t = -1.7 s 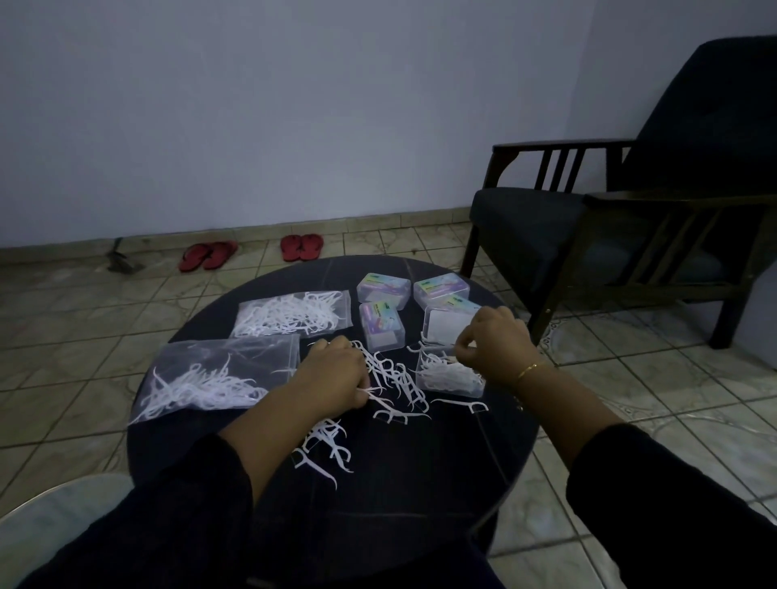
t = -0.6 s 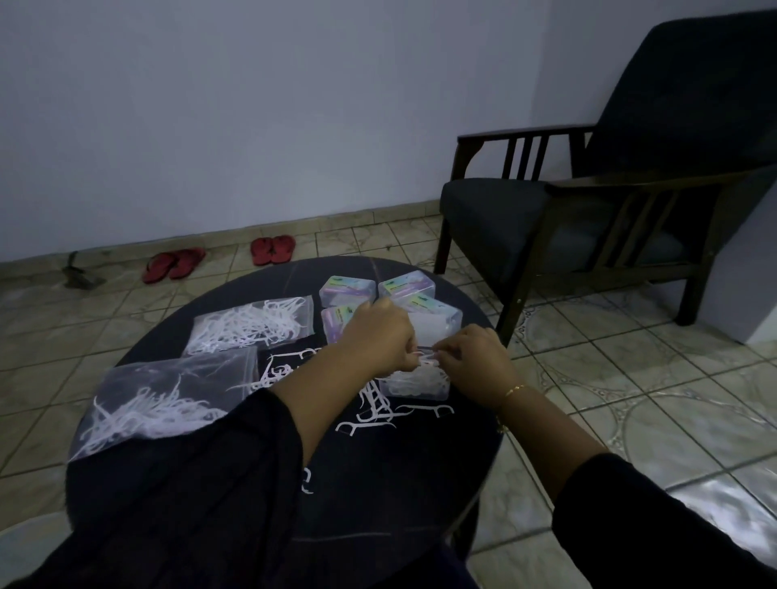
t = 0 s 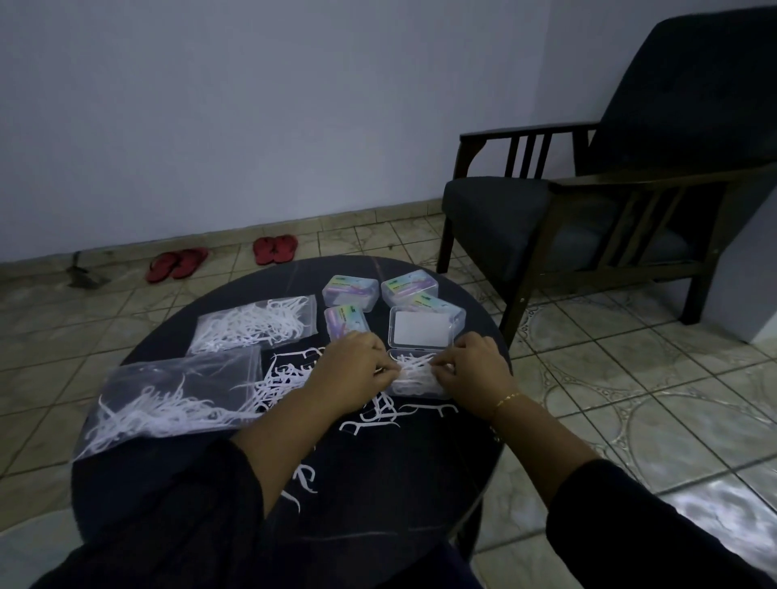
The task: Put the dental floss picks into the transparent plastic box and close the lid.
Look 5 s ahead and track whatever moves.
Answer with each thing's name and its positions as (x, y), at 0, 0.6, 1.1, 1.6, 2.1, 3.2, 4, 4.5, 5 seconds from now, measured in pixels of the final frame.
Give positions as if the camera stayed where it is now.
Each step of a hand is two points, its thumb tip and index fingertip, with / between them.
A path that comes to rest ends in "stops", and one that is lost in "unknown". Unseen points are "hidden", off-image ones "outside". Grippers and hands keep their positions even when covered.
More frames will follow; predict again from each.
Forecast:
left hand: (400, 367)/(401, 360) (373, 424)/(378, 380) (366, 406)/(387, 369) (371, 406)/(378, 390) (366, 409)/(365, 402) (426, 359)/(426, 340) (381, 371)/(384, 356) (388, 365)/(392, 361) (410, 362)/(407, 347)
right hand: (430, 360)/(429, 352) (411, 398)/(412, 386) (424, 397)/(423, 389) (425, 401)/(432, 386) (416, 419)/(428, 394) (460, 343)/(449, 343) (439, 359)/(441, 343) (438, 364)/(434, 354) (436, 363)/(437, 353)

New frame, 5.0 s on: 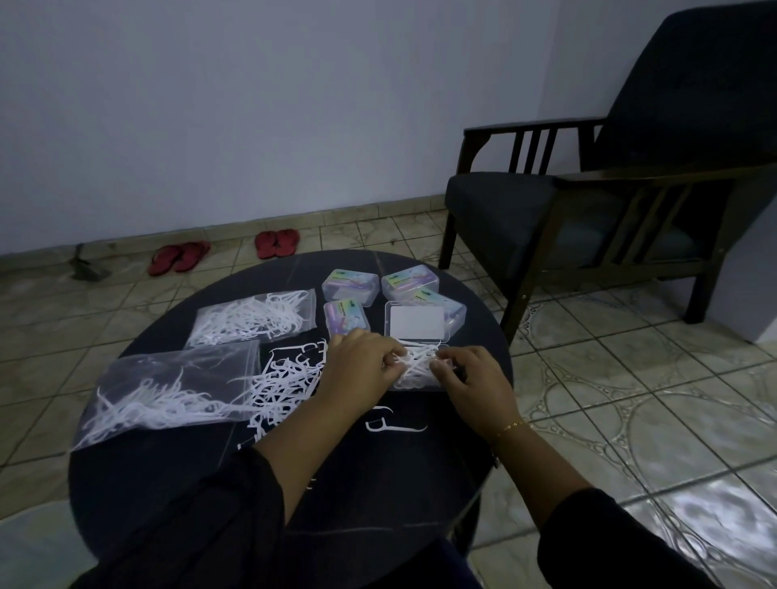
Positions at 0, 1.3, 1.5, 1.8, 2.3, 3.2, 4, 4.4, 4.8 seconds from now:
white floss pick: hidden hidden hidden hidden hidden hidden (365, 391) (373, 340) (427, 342)
left hand: (409, 357)/(406, 342) (401, 360)/(405, 344) (401, 354)/(404, 336) (367, 359)/(382, 352) (329, 416)/(341, 377) (344, 407)/(349, 398) (351, 399)/(346, 398) (361, 351)/(361, 346) (407, 344)/(414, 336)
right hand: (435, 358)/(436, 348) (438, 356)/(437, 358) (437, 357)/(444, 342) (432, 365)/(439, 344) (390, 412)/(385, 402) (372, 402)/(373, 395) (407, 405)/(420, 390) (410, 340)/(417, 329) (452, 333)/(447, 320)

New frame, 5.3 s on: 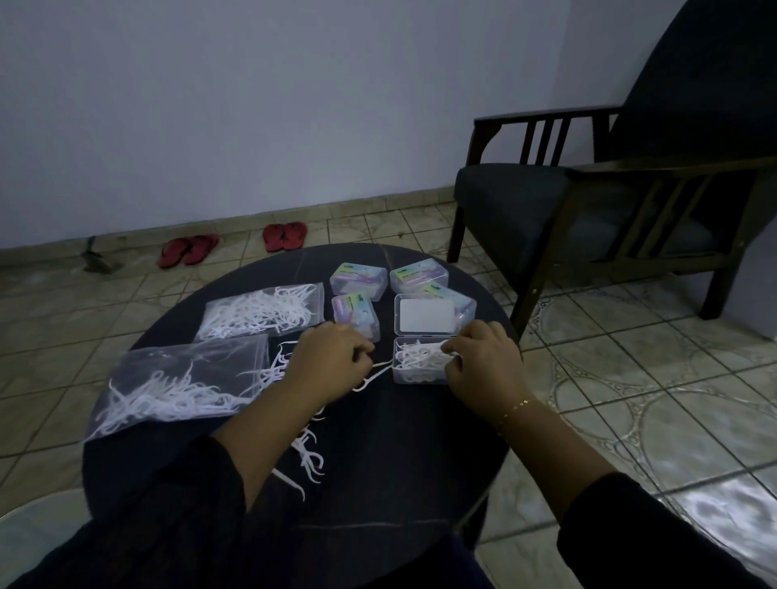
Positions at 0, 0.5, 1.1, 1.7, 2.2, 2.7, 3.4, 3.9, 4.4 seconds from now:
tangled bunch of white floss picks: hidden hidden hidden (334, 349) (365, 334) (385, 313) (412, 327) (419, 338) (429, 355)
left hand: (364, 352)/(374, 345) (332, 372)/(342, 345) (345, 372)/(322, 366) (333, 363)/(342, 350) (354, 340)/(362, 327) (381, 301)/(382, 285) (402, 327)/(405, 309) (393, 333)/(402, 314) (412, 344)/(421, 336)
right hand: (448, 351)/(438, 331) (397, 369)/(385, 339) (364, 373)/(365, 363) (361, 385)/(368, 366) (428, 341)/(434, 329) (443, 336)/(442, 326) (425, 328)/(428, 318) (442, 338)/(446, 320) (443, 352)/(451, 332)

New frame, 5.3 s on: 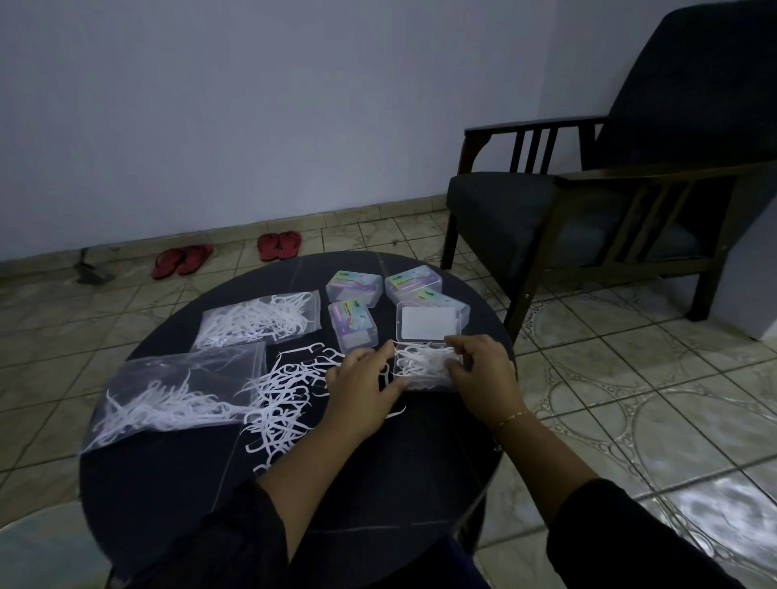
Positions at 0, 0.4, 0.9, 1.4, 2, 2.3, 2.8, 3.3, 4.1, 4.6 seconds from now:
transparent plastic box with hinged lid: (427, 355) (427, 356) (427, 355) (425, 357) (423, 359) (423, 363) (416, 362) (416, 358) (423, 318) (424, 309)
transparent plastic box with hinged lid: (439, 304) (439, 304) (439, 304) (439, 304) (439, 304) (439, 304) (439, 304) (439, 304) (470, 311) (466, 331)
left hand: (407, 371)/(392, 332) (421, 367)/(397, 334) (420, 359)/(400, 326) (422, 379)/(392, 325) (417, 377)/(382, 337) (418, 377)/(391, 335) (412, 375)/(383, 339) (403, 369)/(402, 336) (423, 345)/(423, 319) (427, 353)/(424, 311)
right hand: (447, 358)/(446, 334) (453, 360)/(449, 339) (443, 359)/(446, 354) (456, 342)/(465, 322) (454, 334)/(455, 318) (452, 336)/(447, 333) (434, 366)/(434, 348) (427, 367)/(424, 348) (459, 331)/(476, 323) (447, 349)/(462, 328)

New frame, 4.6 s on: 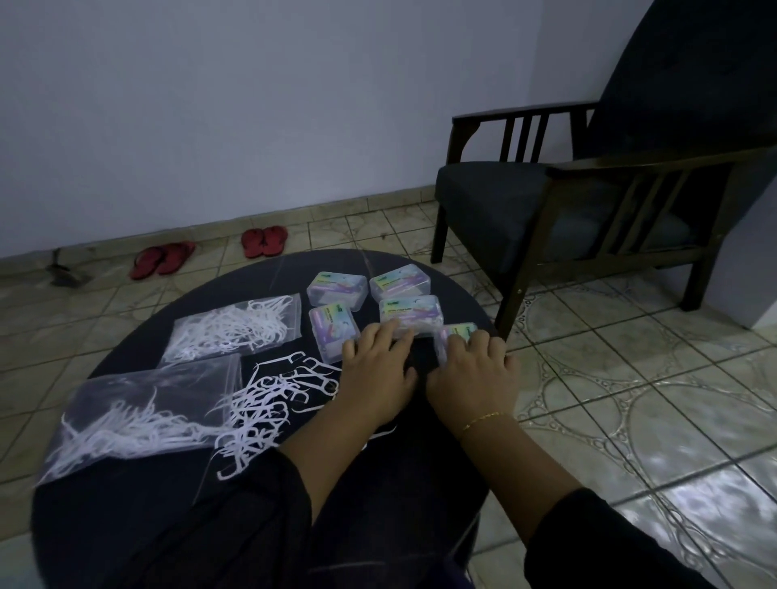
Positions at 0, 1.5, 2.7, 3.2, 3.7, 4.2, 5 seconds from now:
transparent plastic box with hinged lid: (455, 339) (403, 370) stops
small bunch of white floss picks: hidden hidden (286, 483) (290, 493) (317, 465) (329, 456) (382, 391)
left hand: (415, 361)/(411, 316) (404, 396)/(371, 336) (284, 486)/(277, 441) (268, 494)/(286, 455) (300, 468)/(306, 445) (318, 453)/(324, 434) (367, 384)/(365, 376)
right hand: (436, 358)/(451, 334) (413, 340)/(417, 309) (333, 455)/(317, 411) (335, 445)/(327, 431) (359, 410)/(362, 409) (405, 373)/(398, 357) (440, 359)/(444, 348)

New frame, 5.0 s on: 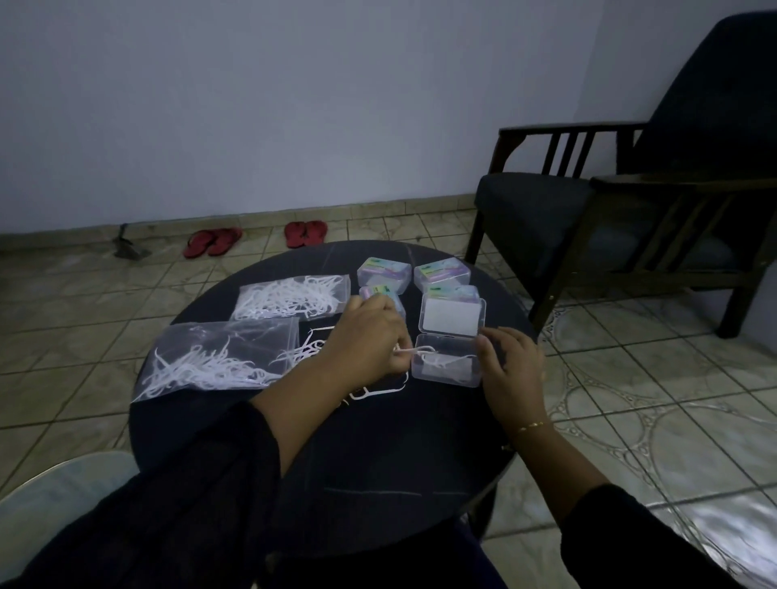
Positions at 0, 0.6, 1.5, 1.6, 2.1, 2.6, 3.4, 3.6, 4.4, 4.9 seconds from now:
small bunch of white floss picks: (427, 355) (450, 365) (450, 365) (450, 365) (450, 365) (450, 365) (450, 365) hidden hidden hidden
left hand: (413, 350)/(411, 344) (437, 344)/(437, 331) (332, 400)/(325, 370) (330, 393)/(326, 381) (333, 384)/(328, 366) (333, 382)/(339, 374) (334, 384)/(331, 366) (336, 378)/(334, 378) (383, 348)/(372, 346) (457, 346)/(444, 325)
right hand: (479, 337)/(482, 330) (477, 334)/(481, 335) (374, 382)/(371, 348) (373, 379)/(369, 355) (361, 382)/(377, 362) (366, 382)/(378, 362) (363, 395)/(381, 372) (373, 369)/(390, 354) (445, 354)/(479, 317) (454, 354)/(487, 323)

